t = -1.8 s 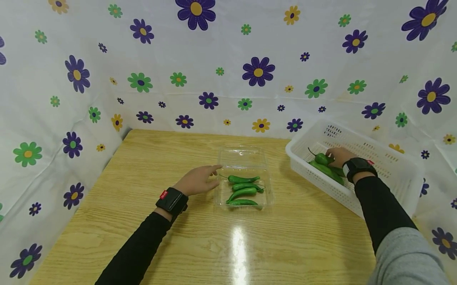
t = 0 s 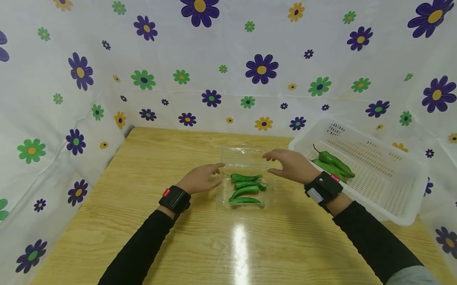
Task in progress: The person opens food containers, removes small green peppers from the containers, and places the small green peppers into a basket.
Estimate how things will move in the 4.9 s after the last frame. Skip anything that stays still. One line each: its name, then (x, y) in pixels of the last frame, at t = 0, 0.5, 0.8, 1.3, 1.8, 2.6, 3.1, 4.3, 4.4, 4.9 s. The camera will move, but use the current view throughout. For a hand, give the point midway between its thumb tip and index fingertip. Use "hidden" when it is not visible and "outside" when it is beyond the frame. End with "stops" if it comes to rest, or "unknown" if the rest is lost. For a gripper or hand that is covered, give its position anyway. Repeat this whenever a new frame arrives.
small curved green pepper: (246, 190) (246, 190) (242, 191) (243, 194) (243, 194) (247, 180) (278, 149) (354, 156) (355, 157) (356, 163)
right hand: (257, 164) (235, 188) (235, 190) (238, 191) (237, 192) (239, 178) (268, 152) (341, 158) (343, 160) (342, 164)

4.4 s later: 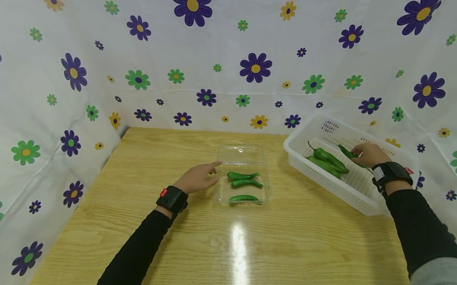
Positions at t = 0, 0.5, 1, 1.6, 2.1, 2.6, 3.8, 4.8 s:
small curved green pepper: (348, 154) (349, 159) (349, 164) (350, 166) (351, 168) (353, 172) stops
right hand: (337, 156) (337, 161) (338, 167) (338, 167) unknown

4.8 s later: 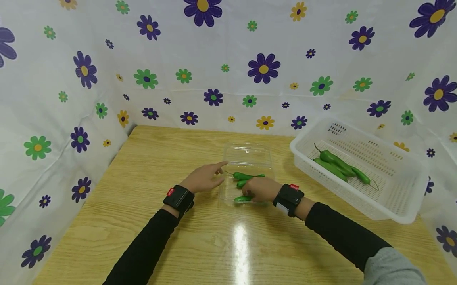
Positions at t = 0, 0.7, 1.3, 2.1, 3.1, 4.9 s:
small slender green pepper: (248, 199) (249, 189) (263, 167) (331, 138) (359, 154) (358, 166)
right hand: (240, 197) (241, 189) (255, 168) (318, 141) (344, 154) (346, 165)

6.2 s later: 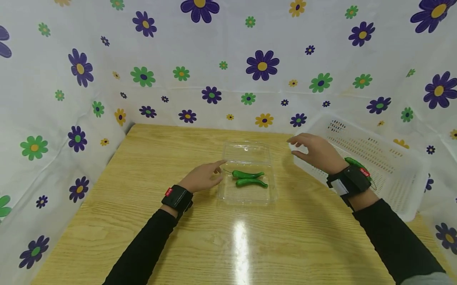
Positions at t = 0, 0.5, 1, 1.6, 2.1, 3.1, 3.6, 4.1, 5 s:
small green pepper with bent tip: (251, 181) (251, 181) (249, 181) (249, 184) (249, 188) (255, 179) (296, 156) (346, 155) (358, 173)
right hand: (279, 148) (247, 174) (241, 180) (239, 183) (240, 187) (244, 179) (282, 158) (327, 157) (344, 176)

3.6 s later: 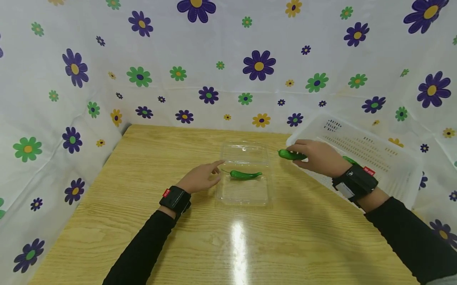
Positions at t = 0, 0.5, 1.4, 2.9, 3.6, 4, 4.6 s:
small green pepper with bent tip: (293, 155) (342, 154) (354, 172) (357, 183) stops
right hand: (279, 158) (324, 156) (340, 174) (342, 182) (342, 163) (312, 149) (252, 165)

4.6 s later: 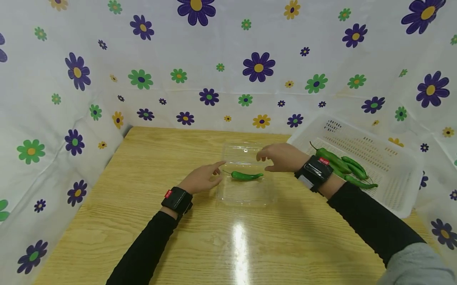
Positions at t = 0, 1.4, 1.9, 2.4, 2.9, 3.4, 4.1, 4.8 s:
small green pepper with thin stem: (246, 177) (243, 178) (245, 185) (245, 184) (245, 182) (258, 167) (319, 128) (333, 138)
right hand: (252, 166) (234, 179) (234, 182) (235, 182) (234, 180) (248, 166) (302, 131) (318, 139)

